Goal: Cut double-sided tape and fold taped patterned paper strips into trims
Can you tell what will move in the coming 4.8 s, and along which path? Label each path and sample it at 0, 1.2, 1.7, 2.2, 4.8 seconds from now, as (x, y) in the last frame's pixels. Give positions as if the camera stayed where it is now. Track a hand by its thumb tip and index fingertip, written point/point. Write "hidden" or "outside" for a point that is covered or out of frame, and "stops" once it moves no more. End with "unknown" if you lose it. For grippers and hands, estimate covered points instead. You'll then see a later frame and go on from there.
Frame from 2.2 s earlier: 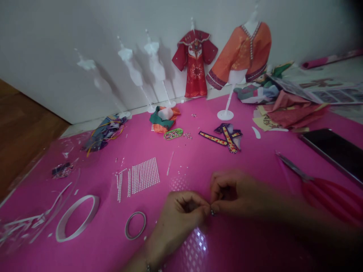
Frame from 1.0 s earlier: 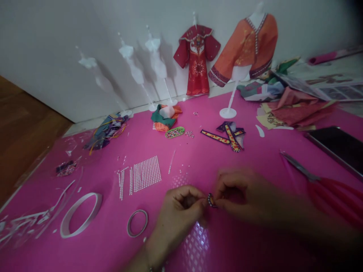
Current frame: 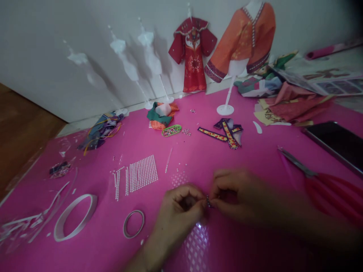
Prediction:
yellow floral strip with dark border: (209, 202) (210, 202) (210, 198) (208, 194) (206, 194)
red-handled scissors: (318, 181) (318, 181) (318, 181) (318, 181) (222, 173)
left hand: (207, 202)/(205, 206) (210, 201)/(207, 207) (198, 195)/(197, 197) (191, 188)/(188, 191) (205, 206)/(199, 192)
right hand: (215, 200)/(213, 208) (217, 198)/(215, 205) (215, 177)/(215, 183) (214, 178)/(216, 186) (228, 173)/(217, 171)

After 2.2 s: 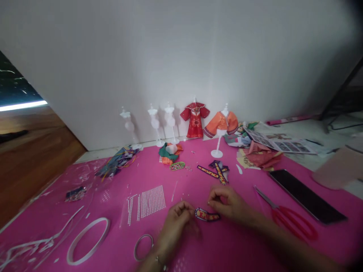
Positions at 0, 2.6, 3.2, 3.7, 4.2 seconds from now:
red-handled scissors: (282, 214) (217, 200) (206, 201) (208, 198) hidden
left hand: (195, 210)/(193, 214) (205, 226)/(200, 217) (206, 229)/(202, 219) (205, 226)/(200, 217) (195, 213)/(192, 204)
right hand: (211, 203)/(213, 208) (221, 203)/(213, 201) (209, 200)/(202, 200) (211, 199)/(204, 198) unknown

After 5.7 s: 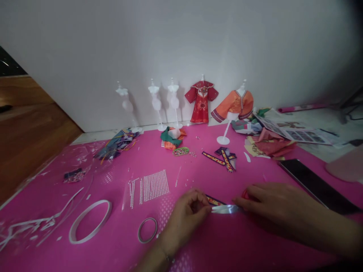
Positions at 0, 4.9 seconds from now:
left hand: (211, 208)/(208, 211) (180, 193)/(185, 194)
right hand: (255, 207)/(239, 208) (246, 201)/(231, 197)

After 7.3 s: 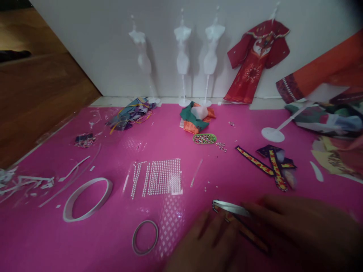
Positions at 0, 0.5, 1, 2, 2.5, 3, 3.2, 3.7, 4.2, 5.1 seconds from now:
yellow floral strip with dark border: (239, 226) (240, 226) (239, 225) (236, 236) (236, 236) (236, 236) (236, 236) (236, 236) (234, 234) (230, 232)
red-handled scissors: (254, 215) (254, 215) (264, 200) (357, 242) outside outside outside outside stops
left hand: (244, 263)/(240, 237) (242, 259)/(241, 234) (237, 259)/(243, 255) (208, 216)/(215, 215) (205, 207)/(207, 207) (193, 196)/(199, 192) (193, 197)/(200, 193) (198, 201)/(204, 199) (204, 209)/(211, 210) (210, 217)/(218, 222)
right hand: (264, 227)/(244, 211) (265, 221)/(245, 213) (269, 208)/(251, 195) unknown

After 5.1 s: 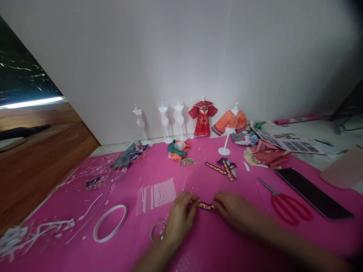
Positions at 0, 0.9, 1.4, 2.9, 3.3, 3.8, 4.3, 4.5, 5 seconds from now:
yellow floral strip with dark border: (206, 206) (205, 207) (208, 209) (214, 203) (211, 204) (208, 203) stops
left hand: (196, 202)/(200, 203) (199, 205)/(205, 205) (202, 209)/(206, 211) (214, 211)/(211, 218) (211, 209)/(209, 218) (213, 212)/(210, 225) (209, 209)/(205, 218) stops
right hand: (215, 203)/(217, 209) (212, 207)/(212, 210) (210, 206)/(207, 208) unknown

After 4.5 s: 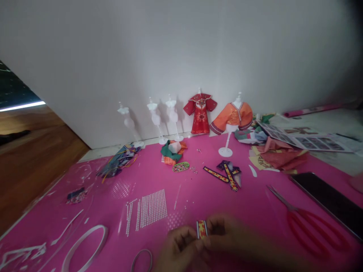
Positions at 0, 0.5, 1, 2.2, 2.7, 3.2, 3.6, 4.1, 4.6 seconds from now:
yellow floral strip with dark border: (202, 229) (202, 229) (202, 231) (206, 234) (207, 228) (208, 227) (210, 223) (211, 219) (211, 220)
left hand: (205, 241)/(201, 249) (203, 238)/(202, 248) (211, 249)/(204, 253) (220, 260)/(216, 271) (213, 253)/(207, 257) (214, 251)/(208, 261) (214, 250)/(210, 263) (208, 243)/(203, 243) (206, 238)/(204, 242)
right hand: (201, 247)/(209, 250) (201, 246)/(209, 247) (201, 233)/(206, 241) (204, 231)/(208, 234) (204, 227)/(209, 227) unknown

